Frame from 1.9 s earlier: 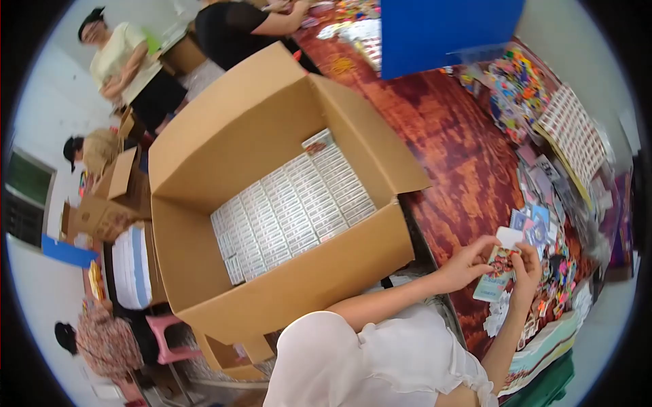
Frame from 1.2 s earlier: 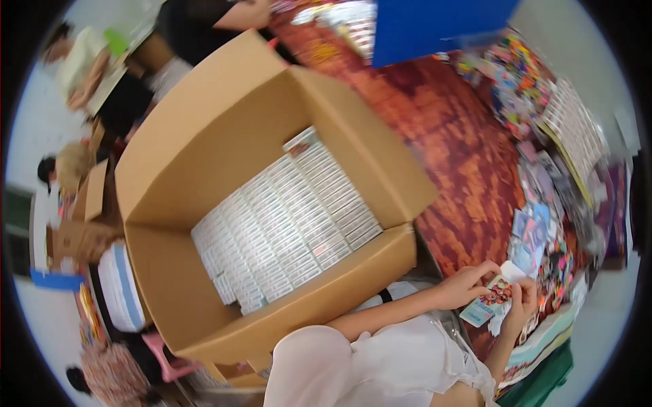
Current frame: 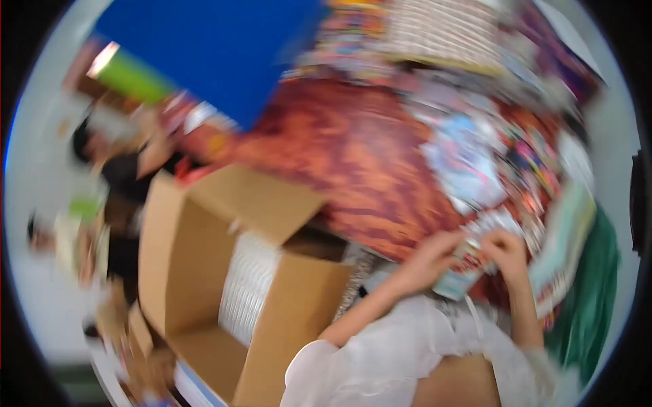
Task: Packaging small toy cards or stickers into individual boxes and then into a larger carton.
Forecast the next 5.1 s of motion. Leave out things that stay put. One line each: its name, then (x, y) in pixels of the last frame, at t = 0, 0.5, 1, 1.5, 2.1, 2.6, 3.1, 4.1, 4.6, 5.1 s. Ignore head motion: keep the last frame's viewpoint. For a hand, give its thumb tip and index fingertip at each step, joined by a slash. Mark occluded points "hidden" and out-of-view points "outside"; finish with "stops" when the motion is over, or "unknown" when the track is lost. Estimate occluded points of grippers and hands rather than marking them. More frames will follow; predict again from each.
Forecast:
small teal printed toy box: (461, 270) (468, 274) (418, 209) (423, 218) (437, 223) (453, 220) (450, 218) (468, 229) (458, 246) (441, 247)
round light blue card: hidden (473, 185) (473, 185) (470, 203) hidden hidden hidden hidden hidden hidden
dark red picture card: hidden hidden hidden hidden hidden hidden hidden (487, 202) (485, 215) (469, 220)
left hand: (456, 264)/(467, 235) (459, 263)/(472, 239) (442, 230)/(421, 199) (423, 237)/(415, 199) (437, 239)/(439, 201) (450, 237)/(447, 199) (448, 240)/(446, 199) (468, 254)/(468, 218) (453, 273)/(465, 221) (439, 277)/(447, 226)
right hand: (484, 247)/(482, 249) (484, 258)/(485, 252) (462, 196)/(471, 181) (469, 198)/(469, 192) (454, 229)/(461, 204) (520, 168)/(520, 166) (534, 177)/(536, 175) (477, 224)/(483, 213) (487, 223)/(488, 213) (465, 234)/(464, 225)

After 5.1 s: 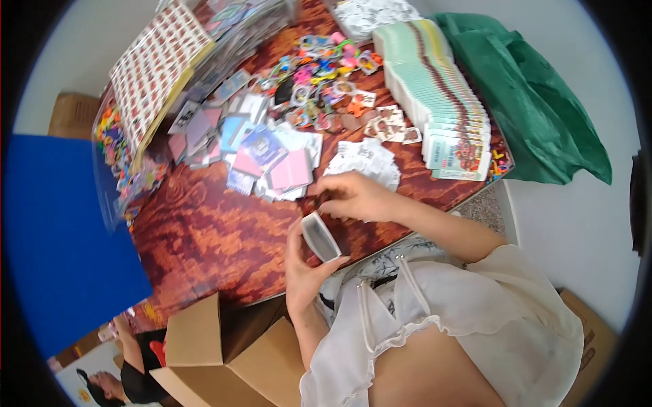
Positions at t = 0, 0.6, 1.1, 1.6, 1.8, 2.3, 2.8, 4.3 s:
small teal printed toy box: (321, 238) (317, 220) (312, 222) (305, 221) (312, 215) (317, 224) (300, 224) (293, 218)
dark red picture card: (310, 202) (284, 195) (284, 195) (284, 195) (284, 195) (323, 168) (305, 207) hidden
small blue trinket: hidden hidden (315, 109) (302, 209) hidden hidden hidden hidden
left hand: (345, 259)/(308, 216) (340, 240)/(303, 211) (335, 240)/(296, 215) (331, 226)/(287, 203) (335, 229)/(289, 206) (340, 243)/(305, 213) (324, 228)/(284, 210) (308, 228)/(270, 207)
right hand: (324, 210)/(317, 203) (343, 118)/(344, 118) (314, 114)/(316, 104) (309, 212)/(295, 201) (319, 195)/(295, 168) (323, 153)/(318, 147) (307, 203)/(304, 198) (332, 118)/(324, 114)

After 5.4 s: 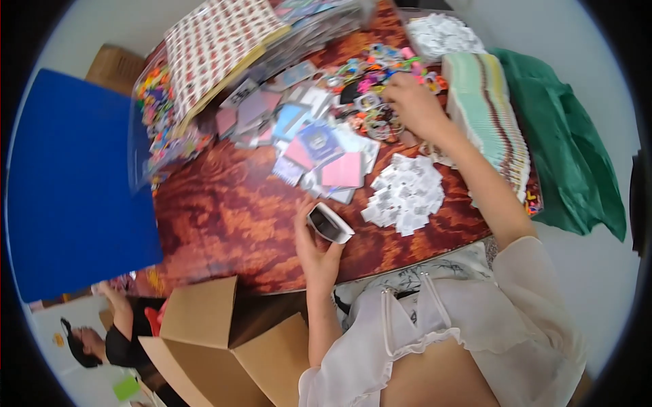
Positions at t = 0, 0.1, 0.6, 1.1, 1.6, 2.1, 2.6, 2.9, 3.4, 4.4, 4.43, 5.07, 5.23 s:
small teal printed toy box: (329, 224) (326, 228) (321, 228) (317, 229) (327, 241) (326, 233) (347, 224) (342, 227) (409, 164) (338, 129) (338, 130) (346, 139) (335, 134)
pale elastic band with charm: hidden hidden (375, 88) (395, 95) (402, 106) (412, 103) (397, 103) (393, 111) (388, 110) (378, 108) (377, 107) (378, 117) (372, 118)
yellow elastic band with orange charm: hidden hidden hidden hidden hidden hidden hidden hidden hidden (396, 109) (395, 110) (390, 124) (385, 128)
left hand: (350, 233)/(311, 203) (349, 236)/(309, 205) (346, 239)/(308, 211) (346, 240)/(307, 215) (353, 243)/(311, 213) (355, 243)/(314, 210) (378, 235)/(342, 195) (372, 239)/(340, 203) (426, 199)/(408, 145) (329, 159)/(360, 107) (328, 160)/(358, 108) (343, 169)/(361, 121) (332, 161)/(350, 115)
right hand: (394, 105)/(389, 100) (393, 105)/(392, 98) (380, 83)/(385, 87) (395, 81)/(396, 88) (401, 92)/(405, 99) (405, 85)/(406, 95) (402, 103)/(398, 106) (405, 104)/(401, 100) (402, 108)/(393, 101) (406, 107)/(387, 97) (406, 108)/(386, 96) (412, 97)/(382, 95) (390, 125)/(377, 108)

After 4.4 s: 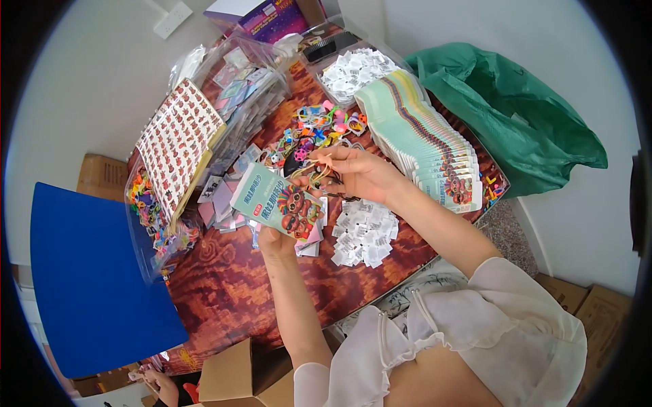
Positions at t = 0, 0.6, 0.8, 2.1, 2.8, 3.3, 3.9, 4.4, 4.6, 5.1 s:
small teal printed toy box: (277, 202) (290, 205) (280, 204) (346, 216) (321, 213) (326, 216) (297, 207) (296, 285) (296, 289) (300, 282)
yellow elastic band with orange charm: (325, 164) (323, 178) (324, 182) (357, 176) hidden hidden (356, 174) stops
left hand: (271, 230)/(292, 176) (291, 231)/(302, 183) (278, 229)/(291, 182) (362, 247)/(344, 199) (343, 244)/(322, 198) (345, 246)/(325, 196) (324, 224)/(296, 190) (324, 290)/(286, 272) (323, 291)/(286, 276) (327, 283)/(290, 268)
right hand: (330, 161)/(313, 156) (330, 150)/(308, 157) (324, 179)/(311, 167) (342, 179)/(346, 175) (343, 185)/(345, 182) (338, 183)/(335, 178) (449, 196)/(438, 154) (387, 219)/(387, 214) (375, 205)/(374, 200) (382, 194)/(383, 191)

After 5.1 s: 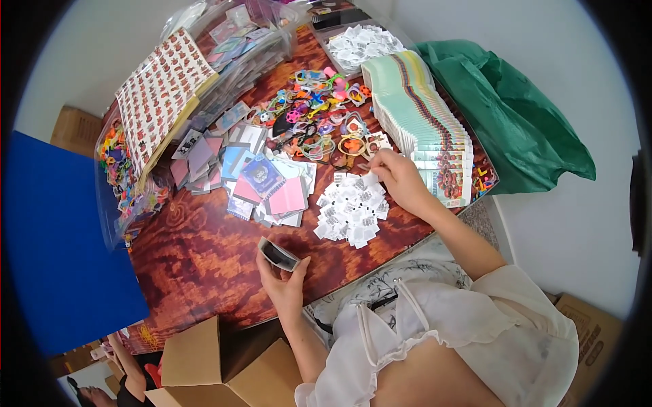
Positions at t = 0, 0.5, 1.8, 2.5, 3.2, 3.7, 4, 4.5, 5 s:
small teal printed toy box: (278, 255) (283, 252) (283, 255) outside (253, 367) (281, 262) (304, 242) (303, 248) (310, 230)
small cartoon sticker: (373, 173) (364, 185) (370, 192) (315, 234) (253, 280) (339, 190) (307, 219) hidden hidden
left hand: (308, 259)/(268, 239) (313, 257)/(272, 236) (313, 261)/(271, 240) outside (276, 357)/(234, 350) (306, 263)/(271, 251) (313, 252)/(279, 240) (321, 248)/(283, 237) (319, 246)/(289, 230)
right hand: (375, 170)/(377, 167) (368, 180)/(368, 178) (396, 192)/(396, 190) (386, 166)/(385, 164) (259, 274)/(259, 272) (339, 193)/(341, 193) (315, 215)/(322, 211) (302, 240)/(307, 235) (316, 221)/(311, 206)

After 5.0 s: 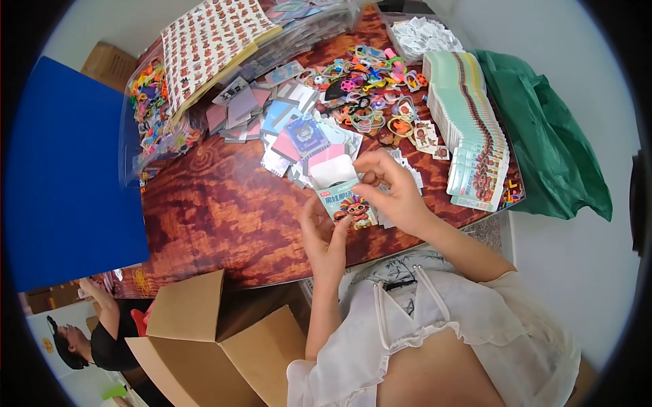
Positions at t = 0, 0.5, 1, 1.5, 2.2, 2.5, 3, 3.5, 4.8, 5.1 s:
small teal printed toy box: (344, 199) (363, 217) (370, 224) (327, 215) (226, 184) stops
teal printed toy box blank: hidden (476, 182) (476, 182) (476, 182) (476, 182) (491, 180) (449, 202) (386, 231) (373, 234) (370, 237)
left hand: (349, 217)/(322, 196) (356, 228)/(337, 200) (362, 233)/(340, 201) (316, 231)/(310, 203) (228, 190)/(205, 172) (320, 213)/(307, 190) (405, 259)/(399, 210) (402, 239)/(400, 215) (381, 225)/(369, 193) (383, 226)/(361, 196)
right hand: (355, 190)/(353, 174) (376, 201)/(365, 192) (378, 205)/(372, 199) (378, 210)/(367, 201) (469, 196)/(479, 172) (483, 177)/(491, 170) (398, 248)/(393, 239) (399, 225)/(402, 212) (399, 184)/(396, 180) (395, 195)/(391, 192)

